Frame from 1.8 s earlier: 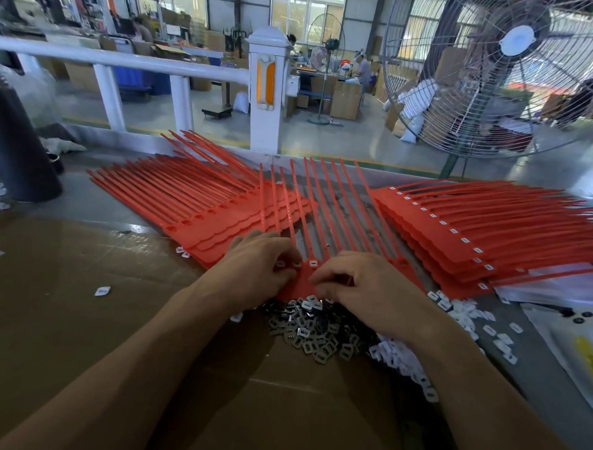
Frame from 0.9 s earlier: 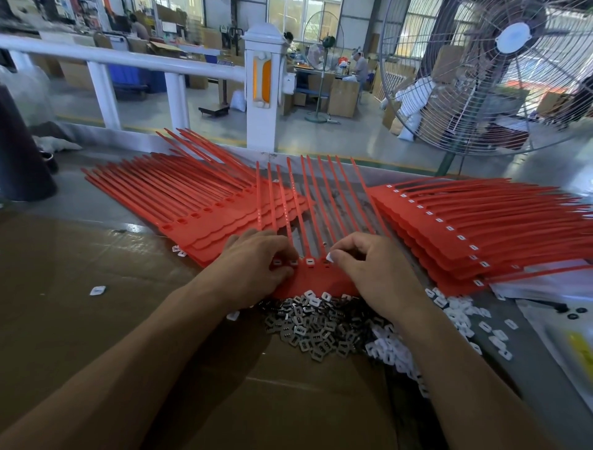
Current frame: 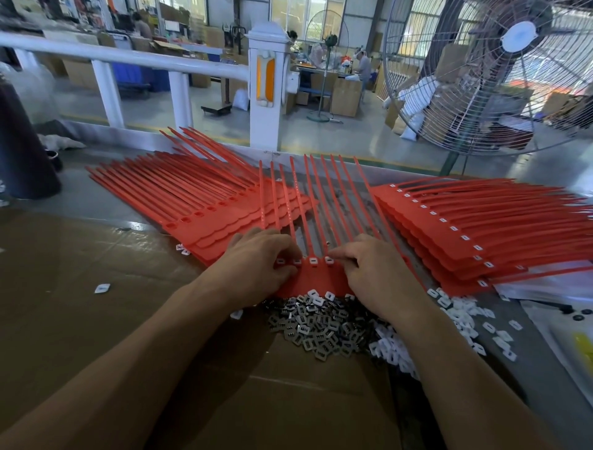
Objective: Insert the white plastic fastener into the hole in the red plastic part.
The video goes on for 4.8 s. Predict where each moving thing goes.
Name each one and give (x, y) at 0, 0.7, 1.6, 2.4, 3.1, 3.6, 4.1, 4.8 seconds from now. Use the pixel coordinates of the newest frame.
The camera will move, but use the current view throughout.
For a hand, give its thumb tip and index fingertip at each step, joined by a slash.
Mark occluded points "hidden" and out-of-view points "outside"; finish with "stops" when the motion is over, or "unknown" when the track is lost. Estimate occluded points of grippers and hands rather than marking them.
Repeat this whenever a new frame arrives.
white plastic fastener: hidden hidden (315, 298) (354, 256) (345, 260) stops
white plastic fastener: (330, 296) (330, 296) (330, 296) (330, 296) (330, 296) (330, 296) (330, 296) (334, 279)
right hand: (343, 253)/(327, 249) (350, 262)/(325, 250) (307, 290)/(304, 287) (355, 249)/(352, 252) (347, 251)/(341, 249) (352, 264)/(337, 259) (351, 263)/(338, 257) (333, 269)/(332, 275)

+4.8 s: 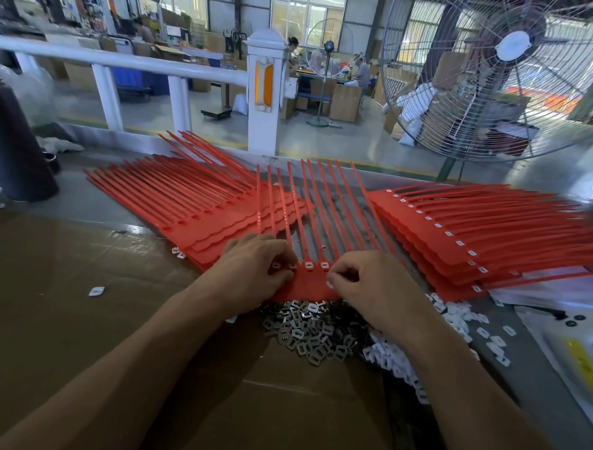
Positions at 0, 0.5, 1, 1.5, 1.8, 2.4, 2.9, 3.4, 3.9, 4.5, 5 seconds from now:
white plastic fastener: (330, 283) (354, 262) stops
white plastic fastener: hidden hidden hidden hidden hidden (372, 305) (378, 267) (369, 263) stops
right hand: (328, 273)/(328, 279) (357, 249)/(358, 261) (358, 250)/(358, 261) (355, 255)/(359, 260) (355, 256)/(358, 259) (367, 305)/(376, 304) (380, 260)/(380, 272) (371, 251)/(373, 267) (368, 255)/(373, 266) (385, 265)/(367, 261) (385, 265)/(367, 263)

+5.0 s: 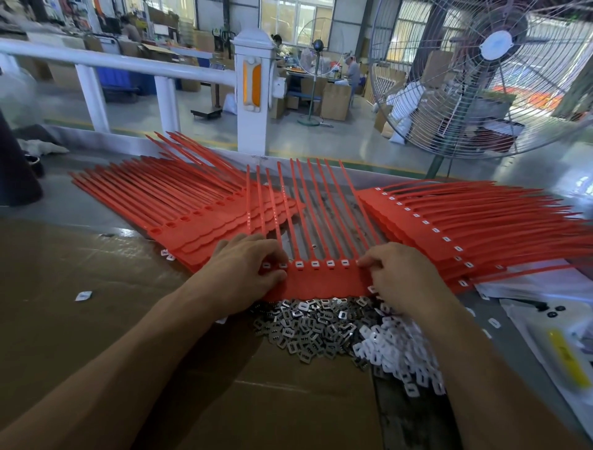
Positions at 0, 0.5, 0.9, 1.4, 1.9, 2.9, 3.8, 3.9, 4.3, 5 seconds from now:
white plastic fastener: hidden (369, 292) (378, 261) (374, 262) stops
right hand: (375, 263)/(357, 261) (362, 287)/(373, 290) (376, 257)/(379, 257) (374, 256)/(370, 253) (375, 259)/(370, 256) (385, 257)/(377, 257) (374, 260)/(370, 256) (373, 260)/(368, 255) (372, 257)/(368, 254) (372, 260)/(371, 258)

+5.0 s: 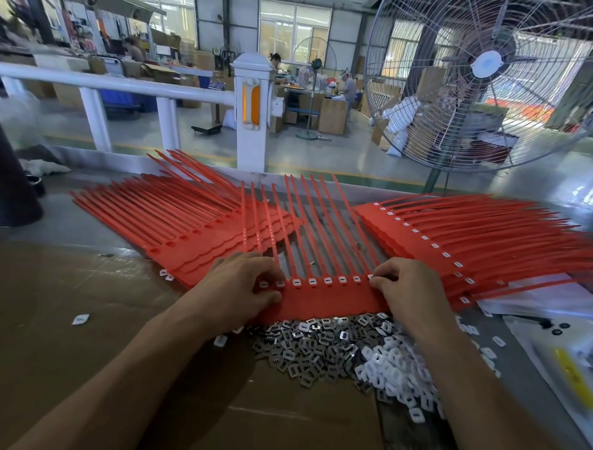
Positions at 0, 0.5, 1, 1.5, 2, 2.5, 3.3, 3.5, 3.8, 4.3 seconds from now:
white plastic fastener: (371, 276) (370, 277) (383, 275) (384, 280) (380, 274) (371, 274) stops
right hand: (372, 277)/(371, 275) (368, 275)/(370, 274) (386, 267)/(384, 276) (385, 274)/(384, 279) (381, 270)/(380, 269) (371, 271)/(366, 266) (372, 275)/(366, 269) (376, 279)/(363, 273) (374, 283)/(365, 271) (380, 275)/(369, 265)

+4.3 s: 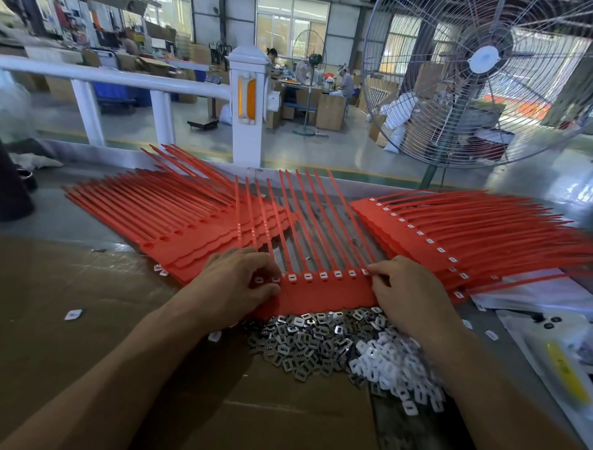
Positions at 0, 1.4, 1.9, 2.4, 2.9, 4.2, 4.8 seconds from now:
white plastic fastener: (366, 272) (365, 273) (365, 273) (365, 273) (365, 273) (365, 273) (372, 261)
white plastic fastener: hidden hidden (374, 304) (382, 272) (378, 271) (378, 272) (389, 253)
right hand: (376, 269)/(365, 260) (372, 293)/(372, 295) (373, 299)/(375, 308) (386, 260)/(387, 280) (382, 259)/(380, 274) (381, 268)/(385, 276) (368, 258)/(365, 260)

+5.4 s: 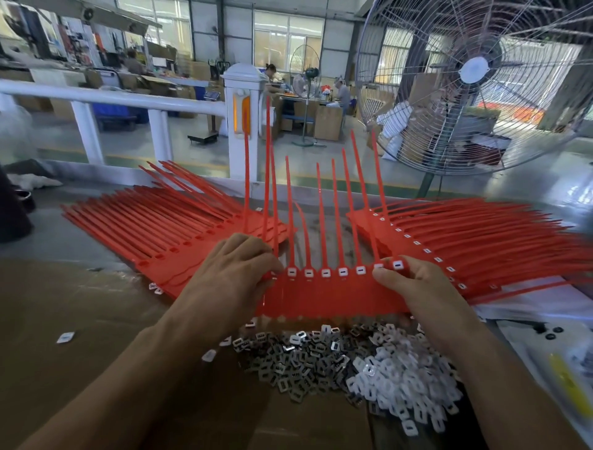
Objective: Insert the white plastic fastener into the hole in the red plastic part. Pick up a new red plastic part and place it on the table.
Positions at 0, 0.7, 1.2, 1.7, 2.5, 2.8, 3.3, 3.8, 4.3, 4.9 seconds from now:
red plastic seal strip: (320, 280) (351, 245) (397, 237) (401, 241) stops
red plastic seal strip: (192, 244) (192, 244) (192, 244) (199, 240) (196, 166) (242, 148) (336, 261) (338, 256) (351, 253) (320, 271)
white plastic fastener: (309, 273) (339, 234) hidden hidden hidden hidden hidden hidden hidden hidden
white plastic fastener: (326, 273) (355, 238) hidden hidden hidden hidden hidden hidden hidden hidden
white plastic fastener: (343, 272) (372, 242) hidden hidden hidden hidden hidden hidden hidden hidden
white plastic fastener: (360, 270) (390, 245) hidden hidden hidden hidden hidden hidden hidden hidden
white plastic fastener: (378, 267) (408, 247) hidden hidden hidden hidden hidden hidden hidden hidden
white plastic fastener: (398, 265) (429, 250) hidden hidden hidden hidden hidden hidden hidden hidden
left hand: (276, 286)/(285, 271) (282, 275)/(293, 244) (251, 264)/(244, 246) (205, 253)/(194, 243) (182, 203)/(176, 239) (233, 215)/(232, 210) (335, 311)/(323, 311) (340, 323)/(311, 258) (348, 321)/(321, 254) (288, 297)/(300, 252)
right hand: (374, 267)/(366, 268) (405, 245)/(398, 249) (424, 265)/(430, 266) (368, 270)/(363, 262) (367, 269)/(355, 270) (365, 263)/(355, 267) (360, 254)/(354, 258) (372, 257)/(365, 240) (404, 234)/(398, 248) (384, 270)/(380, 283)

